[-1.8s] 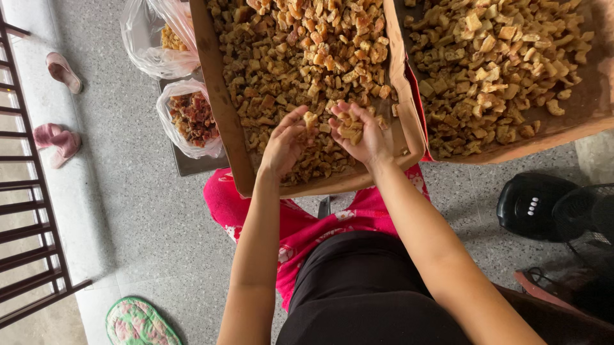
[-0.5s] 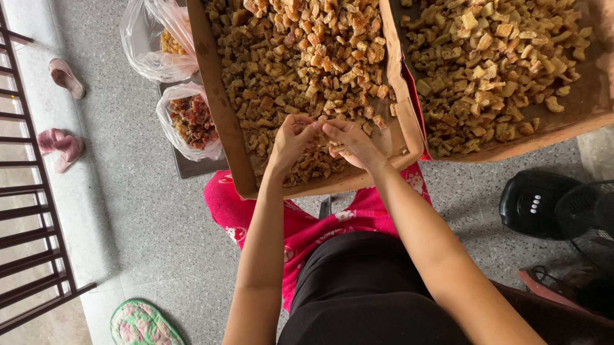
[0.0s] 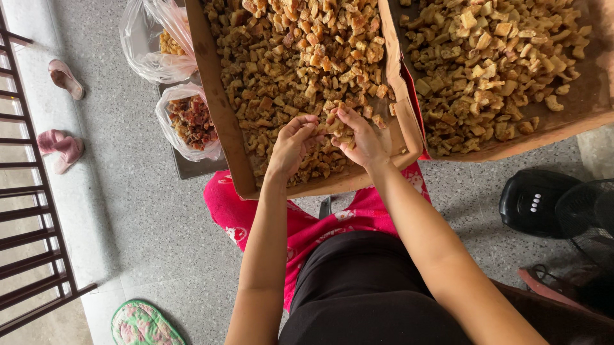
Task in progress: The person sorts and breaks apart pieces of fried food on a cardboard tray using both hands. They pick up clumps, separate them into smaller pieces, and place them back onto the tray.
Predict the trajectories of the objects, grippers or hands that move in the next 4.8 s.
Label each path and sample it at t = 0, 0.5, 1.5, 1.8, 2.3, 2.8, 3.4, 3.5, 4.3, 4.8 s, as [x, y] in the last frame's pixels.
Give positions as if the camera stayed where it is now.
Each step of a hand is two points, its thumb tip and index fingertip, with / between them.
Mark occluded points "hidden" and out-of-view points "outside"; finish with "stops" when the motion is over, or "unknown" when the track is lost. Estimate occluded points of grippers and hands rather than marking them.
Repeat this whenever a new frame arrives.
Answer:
golden fried clump: hidden hidden [328, 87] [330, 106] [342, 130] [430, 87] hidden hidden hidden hidden
left hand: [309, 122]/[315, 119] [340, 128]/[338, 111] [323, 92]/[330, 94] [324, 116]/[333, 119] [336, 136]/[336, 122] [292, 90]/[291, 79] [331, 69]/[328, 62] [327, 74]/[326, 65] [299, 45]/[301, 42] [306, 57]/[306, 56]
right hand: [341, 110]/[334, 114] [347, 111]/[337, 121] [379, 76]/[379, 58] [332, 114]/[327, 108] [344, 111]/[336, 119] [429, 66]/[430, 67] [458, 52]/[470, 37] [425, 57]/[432, 47] [352, 119]/[355, 104] [350, 119]/[354, 106]

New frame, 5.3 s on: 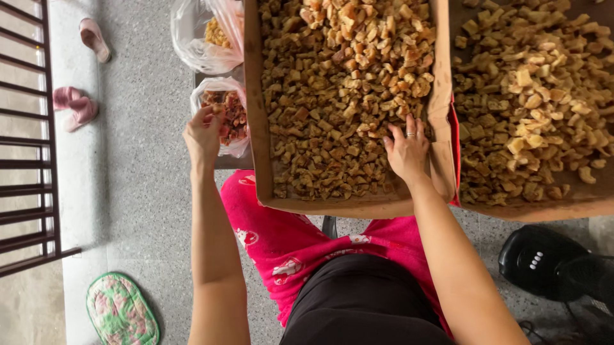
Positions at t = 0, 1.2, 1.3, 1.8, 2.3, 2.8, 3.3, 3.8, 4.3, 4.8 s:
handful of golden fried pieces: hidden hidden hidden [358, 139] [365, 146] [365, 144] [365, 140] [369, 138] [373, 155] [386, 148]
left hand: [220, 114]/[217, 107] [323, 146]/[325, 125] [326, 157]/[337, 145] [338, 140]/[344, 134] [363, 148]/[361, 133] [338, 138]/[346, 131] [342, 131]/[356, 130] [365, 132]/[368, 117] [372, 139]/[370, 130] [300, 123]/[295, 101]
right hand: [385, 138]/[391, 126] [378, 141]/[385, 113] [377, 139]/[382, 113] [371, 145]/[368, 140] [369, 155]/[370, 149] [380, 150]/[376, 142] [380, 138]/[370, 136] [383, 123]/[371, 124] [384, 130]/[369, 133] [400, 127]/[393, 135]

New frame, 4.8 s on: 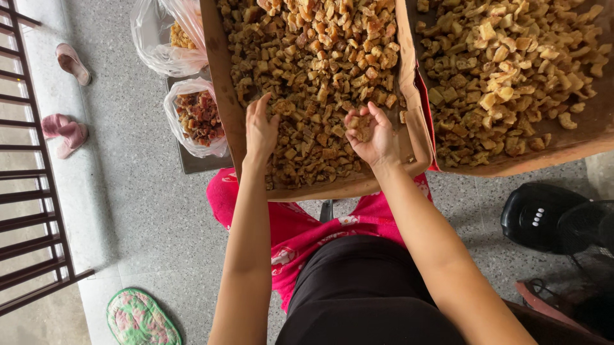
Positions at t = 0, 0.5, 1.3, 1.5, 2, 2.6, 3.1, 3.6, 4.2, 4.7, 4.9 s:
handful of golden fried pieces: [361, 127] [347, 136] [352, 138] [345, 144] [353, 136] [350, 135] [343, 143] [352, 136] [348, 143] [359, 130] [359, 134]
left hand: [275, 115]/[265, 94] [304, 114]/[315, 117] [316, 114]/[327, 114] [325, 119]/[329, 112] [316, 115]/[326, 118] [323, 137]/[313, 100] [325, 132]/[324, 118] [311, 120]/[315, 105] [337, 124]/[335, 114] [346, 134]/[344, 115] [341, 135]/[339, 103]
right hand: [372, 104]/[366, 113] [348, 116]/[335, 113] [352, 124]/[347, 118] [336, 127]/[331, 125] [356, 123]/[348, 116] [356, 113]/[341, 116] [337, 130]/[329, 125] [355, 122]/[341, 116] [350, 121]/[342, 123] [368, 106]/[352, 107] [378, 105]/[352, 109]

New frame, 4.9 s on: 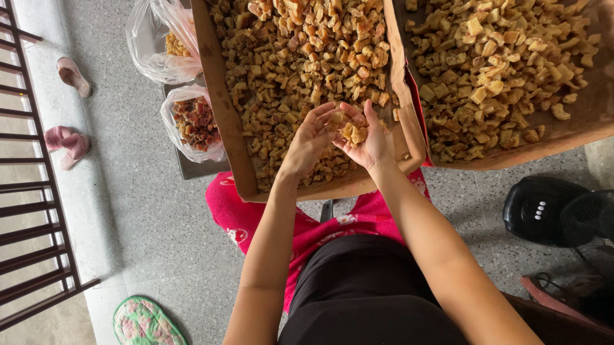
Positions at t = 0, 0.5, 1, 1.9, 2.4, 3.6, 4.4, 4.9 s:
handful of golden fried pieces: [353, 132] [344, 140] [349, 133] [475, 51] hidden hidden hidden hidden
handful of golden fried pieces: hidden hidden hidden hidden hidden [353, 120] [350, 123] [345, 130]
left hand: [335, 134]/[332, 102] [328, 126]/[326, 114] [318, 122]/[321, 113] [321, 149]/[308, 126] [321, 148]/[310, 129] [341, 107]/[353, 105] [320, 116]/[320, 103] [331, 125]/[329, 116]
right hand: [371, 103]/[345, 107] [339, 120]/[332, 117] [354, 109]/[340, 112] [494, 16]/[506, 9] [345, 104]/[341, 87] [375, 97]/[339, 105] [367, 99]/[338, 101] [342, 117]/[334, 109]

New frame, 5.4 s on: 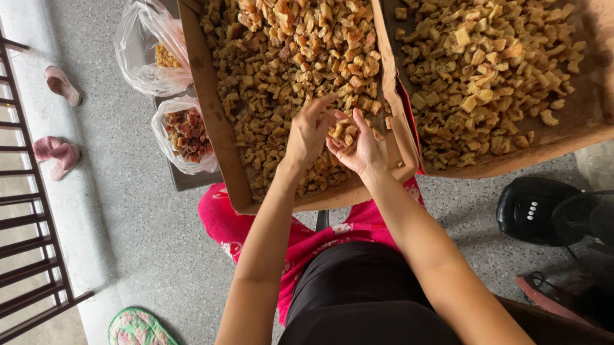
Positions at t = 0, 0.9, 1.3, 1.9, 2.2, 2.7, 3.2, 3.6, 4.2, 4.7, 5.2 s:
handful of golden fried pieces: [344, 133] [359, 125] [334, 144] [331, 149] [334, 144] [339, 143] [333, 151] [335, 152] [334, 152] [341, 136] [356, 118]
left hand: [329, 109]/[335, 96] [330, 110]/[329, 93] [312, 127]/[325, 120] [316, 127]/[317, 128] [299, 121]/[318, 122] [327, 134]/[320, 124] [324, 136]/[321, 119] [327, 140]/[328, 120] [328, 136]/[327, 124] [322, 124]/[324, 110] [294, 143]/[285, 131]
right hand: [357, 111]/[339, 115] [371, 111]/[360, 114] [338, 121]/[329, 118] [328, 128]/[321, 128] [335, 124]/[324, 127] [338, 123]/[330, 126] [329, 129]/[319, 128] [330, 128]/[323, 133] [331, 126]/[322, 136] [347, 113]/[328, 115] [368, 97]/[351, 100]

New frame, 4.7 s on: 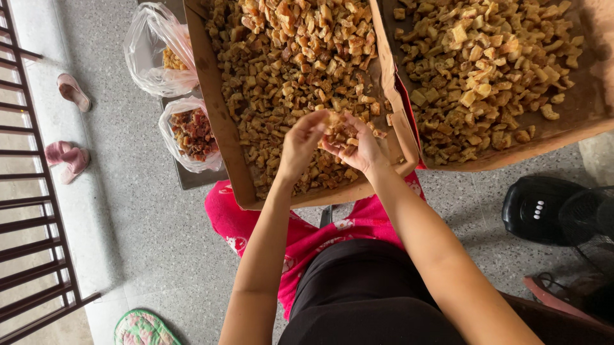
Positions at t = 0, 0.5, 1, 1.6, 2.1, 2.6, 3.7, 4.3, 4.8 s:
handful of golden fried pieces: [342, 136] [356, 117] [541, 56] hidden hidden hidden hidden hidden hidden
handful of golden fried pieces: hidden hidden hidden hidden [342, 116] [335, 135] [345, 136] [364, 121] [364, 122]
left hand: [322, 124]/[324, 111] [296, 143]/[287, 132] [271, 130]/[258, 119] [314, 115]/[300, 95] [309, 152]/[307, 139] [323, 135]/[327, 126] [318, 112]/[331, 100] [306, 120]/[302, 111] [322, 154]/[314, 133]
right hand: [347, 113]/[329, 115] [367, 97]/[350, 100] [551, 34]/[577, 21] [334, 129]/[326, 111] [347, 109]/[338, 114] [343, 118]/[333, 130] [356, 110]/[328, 117] [374, 103]/[363, 102] [380, 105]/[363, 96]

